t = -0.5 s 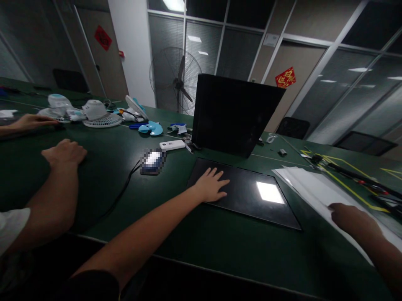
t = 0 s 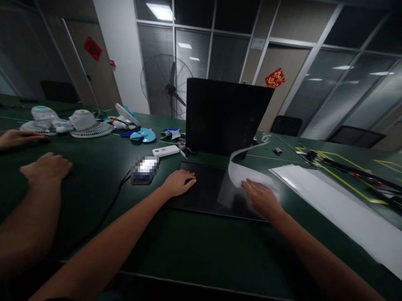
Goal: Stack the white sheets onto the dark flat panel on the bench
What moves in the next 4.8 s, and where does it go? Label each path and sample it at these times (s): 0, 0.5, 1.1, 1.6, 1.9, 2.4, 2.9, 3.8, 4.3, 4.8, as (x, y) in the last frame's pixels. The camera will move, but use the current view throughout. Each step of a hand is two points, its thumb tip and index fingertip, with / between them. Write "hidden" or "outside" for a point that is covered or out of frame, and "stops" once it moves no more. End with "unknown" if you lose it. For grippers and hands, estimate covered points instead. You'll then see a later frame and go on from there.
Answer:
translucent white sheet: (251, 171) (215, 186) (220, 190) stops
translucent white sheet: (336, 205) (336, 205) (336, 205) (336, 203) (332, 204) (336, 206) (332, 206) (325, 206) (296, 192) (243, 188)
left hand: (197, 180)/(197, 178) (187, 171)/(183, 162) (180, 176)/(184, 170) (183, 174)/(182, 168) (184, 174)/(182, 169) (186, 178)/(187, 174) (186, 178)/(188, 175) (185, 178)/(188, 175) (184, 176)/(186, 174) (183, 173)/(185, 173)
right hand: (252, 193)/(241, 186) (251, 208)/(241, 201) (279, 182)/(281, 181) (295, 185)/(298, 185) (297, 185)/(299, 188) (291, 190)/(298, 192) unknown

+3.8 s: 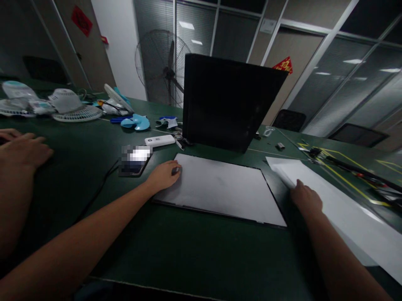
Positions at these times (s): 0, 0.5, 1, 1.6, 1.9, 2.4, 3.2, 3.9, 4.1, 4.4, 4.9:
translucent white sheet: (330, 207) (301, 191) (243, 185) (225, 187) (220, 187) stops
glossy white sheet: hidden (340, 207) (340, 207) (340, 207) (340, 207) (340, 207) (334, 214) (335, 213) (338, 215) (337, 214) (343, 218)
right hand: (295, 191)/(298, 182) (287, 184)/(287, 181) (243, 208)/(235, 204) (269, 182)/(268, 178) (272, 182)/(272, 181) (290, 181)/(293, 179) (291, 187)/(295, 185) (287, 185)/(292, 181) (294, 188)/(295, 179) (290, 185)/(296, 179) (296, 182)/(294, 185)

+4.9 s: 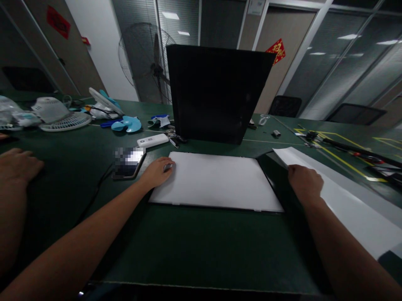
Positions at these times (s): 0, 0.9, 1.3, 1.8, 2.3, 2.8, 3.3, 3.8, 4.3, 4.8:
glossy white sheet: (336, 199) (223, 181) (216, 181) (216, 181) (216, 181) (216, 181) (216, 181) (216, 181) hidden hidden
matte translucent white sheet: (371, 195) (371, 195) (371, 195) (371, 195) (333, 196) (272, 178) (234, 188) (229, 182) (215, 182) (213, 182)
right hand: (290, 167)/(290, 170) (257, 173)/(260, 167) (262, 172)/(264, 170) (284, 173)/(291, 173) (289, 176)/(287, 175) (257, 184)/(262, 188) (263, 175)/(265, 173) (262, 176)/(268, 179) (254, 180)/(260, 176) (257, 176)/(265, 171)

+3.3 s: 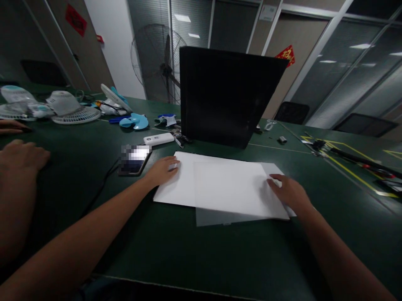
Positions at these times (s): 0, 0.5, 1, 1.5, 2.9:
matte translucent white sheet: (239, 191) (234, 186) (221, 184) (219, 184) (220, 178)
right hand: (269, 181)/(270, 179) (268, 182)/(274, 185) (260, 185)/(265, 182) (263, 182)/(271, 176) (276, 173)/(272, 172)

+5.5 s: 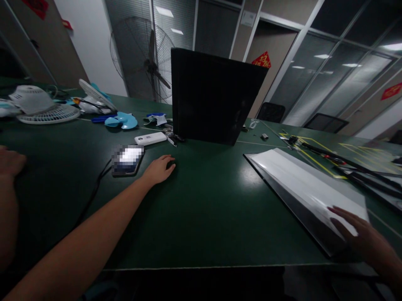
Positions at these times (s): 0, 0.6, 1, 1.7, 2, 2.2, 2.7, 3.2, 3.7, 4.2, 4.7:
dark flat panel: (301, 209) (297, 199) (299, 200) (267, 203) (251, 204) (223, 192) (214, 177) (222, 175) stops
matte translucent white sheet: (308, 188) (313, 178) (317, 181) (317, 181) (317, 181) (317, 181) (317, 181) (311, 181) (307, 184) (278, 181) (242, 176)
left hand: (174, 165)/(174, 160) (174, 165)/(175, 161) (174, 166)/(175, 161) (174, 166)/(175, 161) (172, 158)/(174, 158) (171, 156)/(173, 158) (177, 167)/(175, 158) stops
right hand: (329, 219)/(317, 205) (307, 192)/(303, 184) (285, 226)/(285, 202) unknown

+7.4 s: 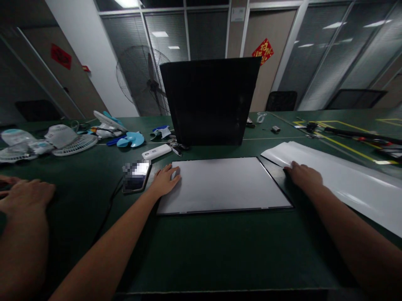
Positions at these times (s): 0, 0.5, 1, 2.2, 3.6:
glossy white sheet: (333, 180) (330, 180) (329, 174) (322, 171) (223, 179)
right hand: (286, 166)/(292, 168) (296, 168)/(294, 159) (285, 163)/(282, 152) (284, 166)/(296, 166) (243, 209)/(230, 197)

